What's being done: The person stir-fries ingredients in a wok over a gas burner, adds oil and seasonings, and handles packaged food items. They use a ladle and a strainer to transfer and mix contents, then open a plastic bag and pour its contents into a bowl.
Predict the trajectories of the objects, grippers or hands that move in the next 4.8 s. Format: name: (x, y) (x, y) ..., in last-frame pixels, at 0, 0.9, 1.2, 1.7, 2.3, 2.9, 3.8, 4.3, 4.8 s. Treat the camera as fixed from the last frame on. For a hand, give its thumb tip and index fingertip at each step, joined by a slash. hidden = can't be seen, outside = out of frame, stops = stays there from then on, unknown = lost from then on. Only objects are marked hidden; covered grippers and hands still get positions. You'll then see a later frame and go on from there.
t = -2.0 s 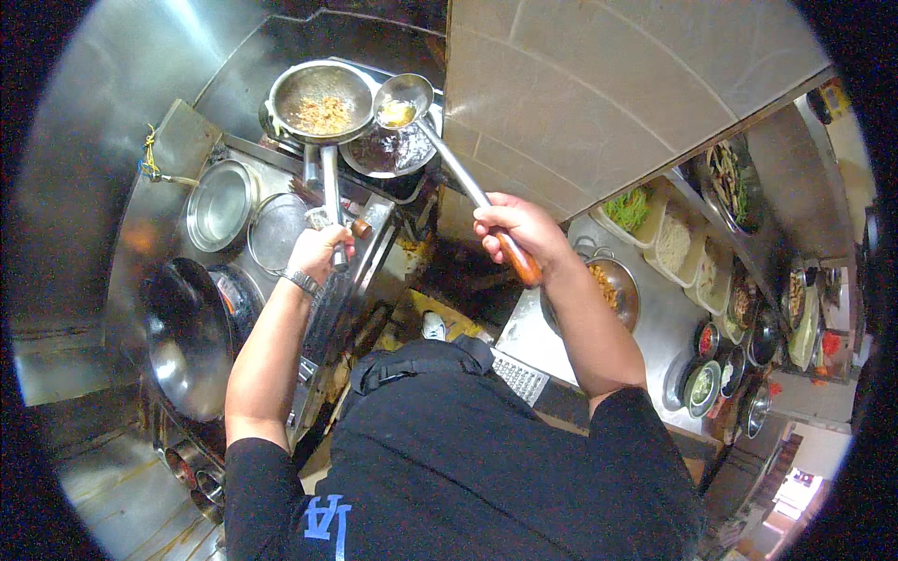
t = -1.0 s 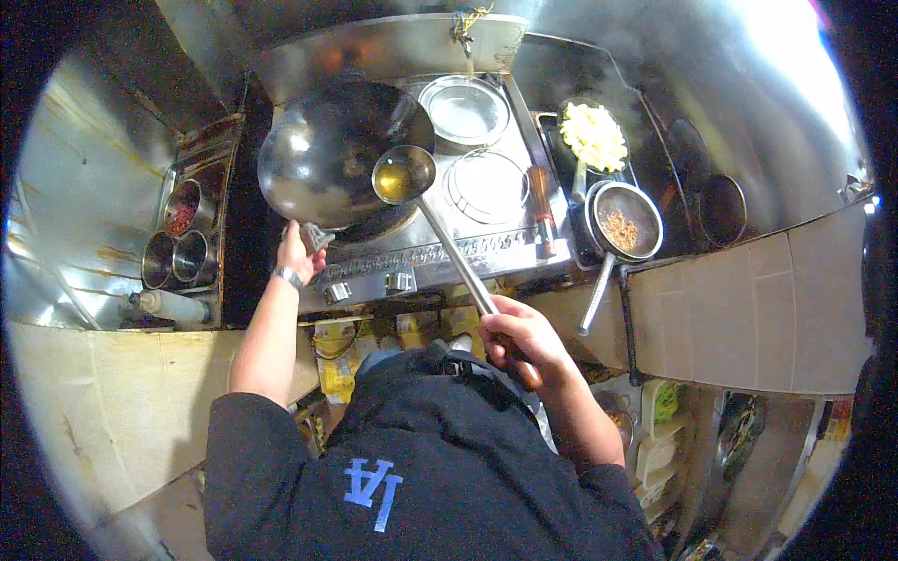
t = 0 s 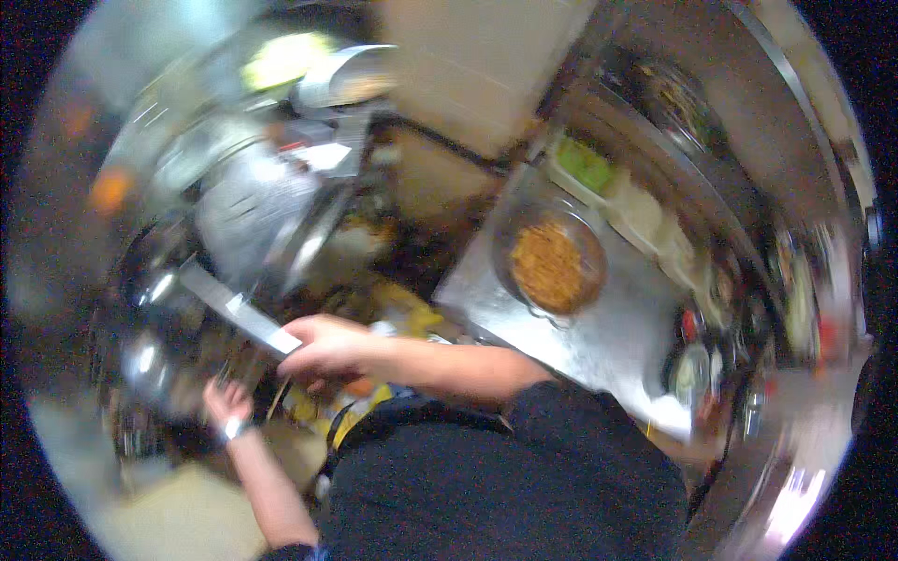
long steel ladle with wooden handle: (232, 306) (625, 392) (665, 393) (683, 407) (697, 417) (701, 419) (648, 459) (375, 472) (322, 436)
black wok: (168, 323) hidden hidden hidden hidden hidden (236, 406) stops
gray cloth: (224, 381) (617, 422) (660, 420) (676, 433) (691, 430) (695, 430) (613, 452) (484, 508) (490, 505)
handful of chopped scallions: hidden hidden hidden hidden (724, 388) (713, 391) (654, 480) (309, 499) (287, 468)
left hand: (215, 378)/(221, 381) (620, 420)/(612, 429) (664, 424)/(655, 423) (678, 438)/(675, 438) (694, 439)/(688, 441) (698, 438)/(693, 440) (627, 448)/(618, 444) (493, 507)/(495, 510) (512, 504)/(517, 503)
right hand: (287, 376)/(276, 365) (692, 383)/(693, 374) (691, 383)/(692, 367) (689, 385)/(688, 374) (710, 380)/(709, 376) (717, 379)/(714, 374) (674, 470)/(658, 467) (443, 473)/(438, 461) (416, 426)/(390, 410)

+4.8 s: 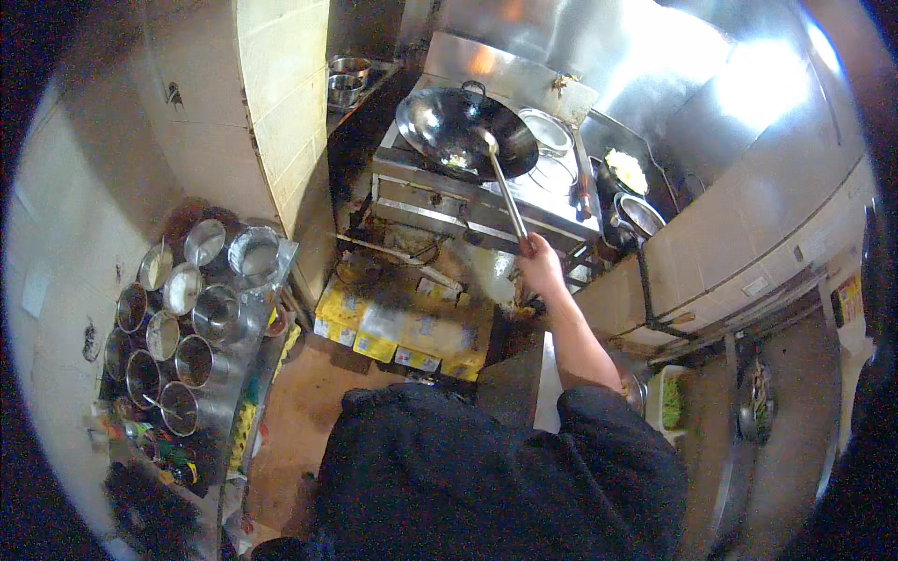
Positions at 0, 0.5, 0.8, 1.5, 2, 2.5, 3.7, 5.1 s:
long steel ladle with wooden handle: (501, 185) (498, 157) (506, 168) (539, 183) (550, 204) (520, 172) (551, 93) (572, 77)
black wok: (466, 133) (466, 133) (466, 133) (466, 133) (466, 133) (466, 133) (497, 60) (503, 50)
gray cloth: (324, 443) (326, 451) (328, 448) (332, 435) (324, 411) (404, 246) (471, 91) hidden
left hand: (324, 473)/(325, 480) (335, 444)/(337, 453) (332, 437)/(339, 446) (350, 449)/(337, 439) (329, 408)/(332, 417) (394, 228)/(404, 247) (472, 88)/(474, 91) (407, 245)/(402, 257)
right hand: (521, 259)/(529, 235) (507, 194)/(508, 183) (542, 199)/(536, 183) (578, 211)/(572, 199) (578, 253)/(579, 260) (555, 236)/(554, 213) (572, 121)/(573, 122) (606, 91)/(602, 94)

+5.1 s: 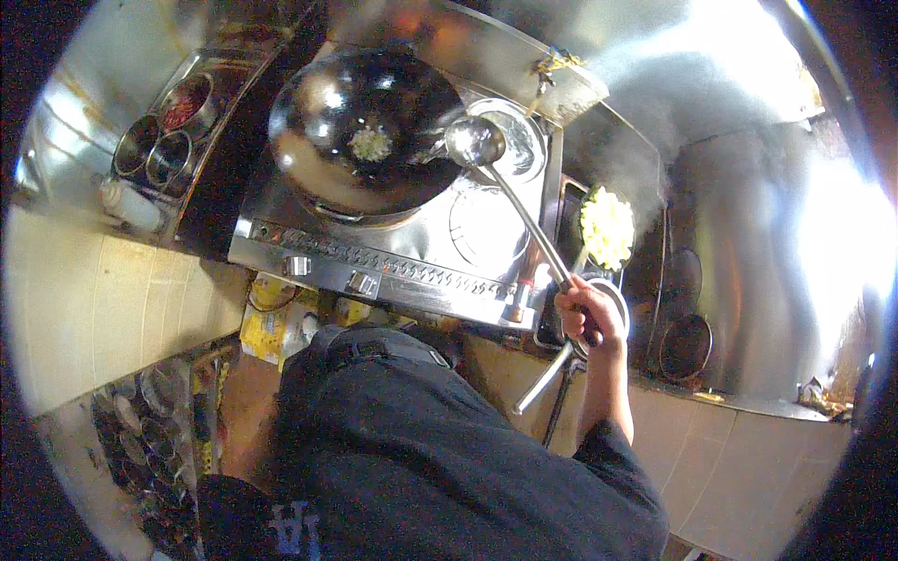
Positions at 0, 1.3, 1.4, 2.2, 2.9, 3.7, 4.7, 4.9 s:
long steel ladle with wooden handle: (519, 210) (500, 215) (498, 211) (540, 204) (542, 190) (538, 206) stops
right hand: (570, 288)/(561, 279) (549, 290)/(545, 279) (542, 292)/(538, 274) (569, 252)/(564, 255) (548, 273)/(552, 246) (583, 273)/(565, 259) (554, 236)/(551, 240) (576, 259)/(557, 250)

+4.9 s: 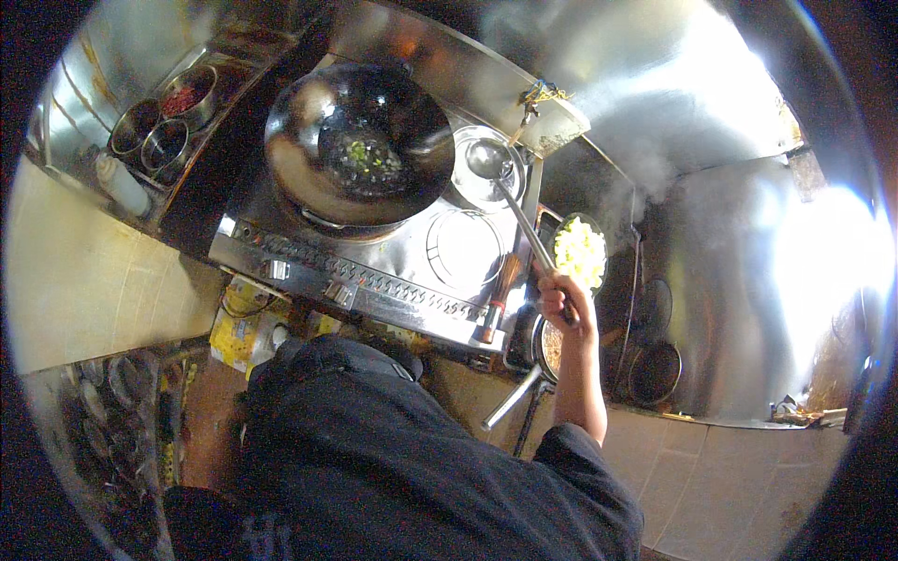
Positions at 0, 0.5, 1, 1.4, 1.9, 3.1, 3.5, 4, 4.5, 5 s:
long steel ladle with wooden handle: (522, 222) (511, 207) (511, 225) (526, 222) (518, 204) (481, 222) (444, 198) (374, 213) (394, 211) (415, 209)
gray cloth: hidden hidden hidden hidden hidden (235, 343) (254, 308) (384, 211) (400, 211) (416, 210)
left hand: (252, 398)/(247, 402) (252, 392)/(248, 395) (255, 406)/(250, 409) (254, 395)/(248, 397) (257, 392)/(251, 393) (238, 351)/(229, 347) (249, 299)/(254, 306) (389, 204)/(395, 215) (451, 203)/(454, 207) (514, 247)/(509, 252)
right hand: (557, 276)/(539, 267) (521, 287)/(522, 264) (517, 248)/(516, 251) (566, 283)/(547, 272) (524, 286)/(525, 260) (504, 313)/(505, 283) (465, 318)/(480, 288) (425, 399)/(437, 371) (656, 558)/(659, 557) (726, 558)/outside

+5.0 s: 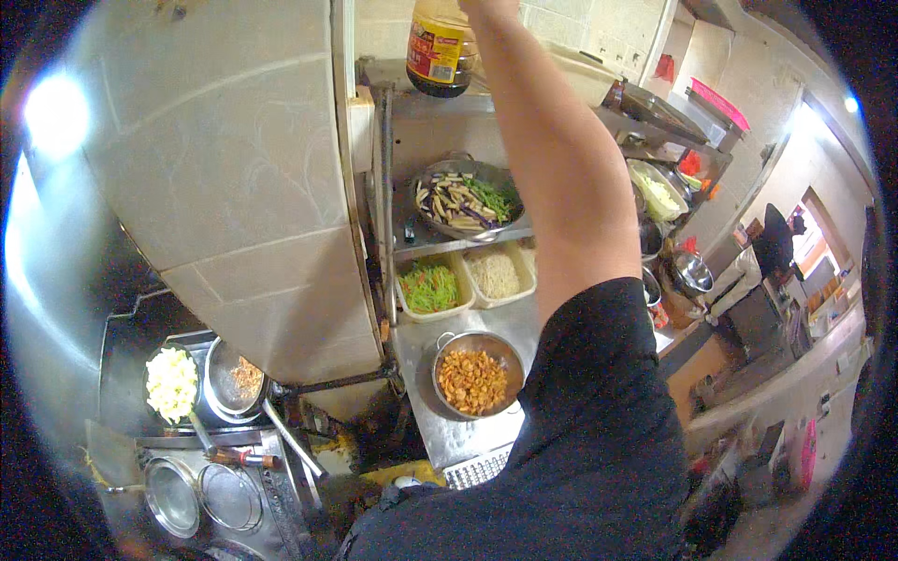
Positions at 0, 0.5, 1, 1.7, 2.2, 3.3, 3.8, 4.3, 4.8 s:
soy sauce jug with yellow cap: (442, 45) (434, 390) (442, 410) (452, 402) (458, 406) (461, 406) (464, 412) (379, 531) outside
left hand: (214, 558)/(219, 552) outside outside outside outside outside outside outside outside
right hand: outside (450, 364)/(455, 366) (451, 414)/(459, 406) (466, 396)/(480, 371) (458, 394)/(472, 380) (488, 389)/(492, 388) (480, 430)/(482, 419) (379, 527)/(386, 515) outside/(340, 558)

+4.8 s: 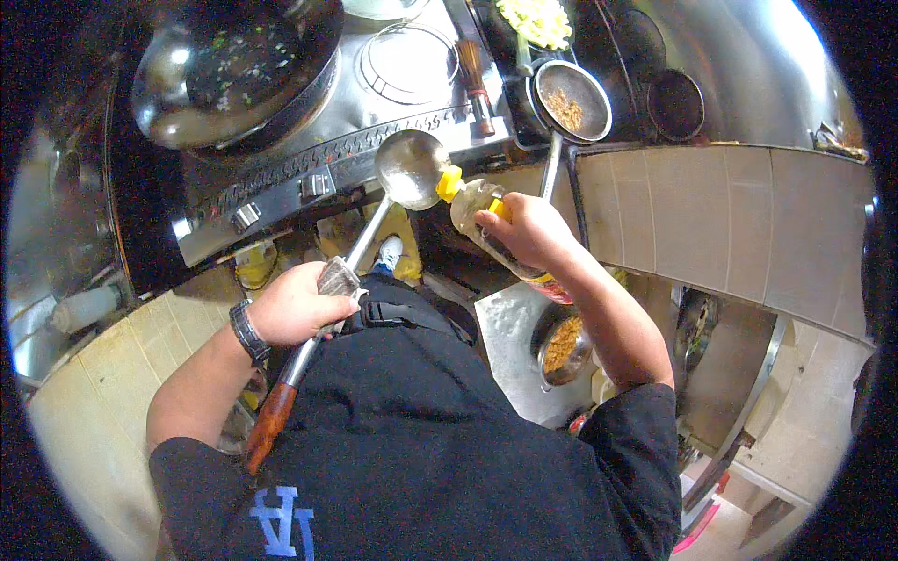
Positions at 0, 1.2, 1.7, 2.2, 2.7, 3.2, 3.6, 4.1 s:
long steel ladle with wooden handle: (362, 250) (346, 256) (351, 253) (353, 249) (353, 242) (387, 214) (461, 139) (444, 114)
gray cloth: (340, 282) (326, 285) (331, 282) (332, 278) (330, 271) (355, 250) (417, 176) (425, 133)
soy sauce jug with yellow cap: (508, 236) (516, 226) (520, 225) (528, 222) (537, 220) (549, 231) (573, 305) (588, 291)
left hand: (353, 306)/(348, 304) (340, 312)/(333, 313) (344, 311)/(337, 313) (345, 306)/(337, 310) (344, 301)/(338, 303) (363, 275)/(363, 274) (422, 182)/(413, 186) (428, 137)/(420, 147)
right hand: (480, 217)/(509, 224) (472, 213)/(503, 214) (476, 211)/(510, 214) (482, 206)/(517, 210) (493, 205)/(527, 212) (572, 247)/(565, 245) (592, 313)/(576, 311) (583, 308)/(581, 312)

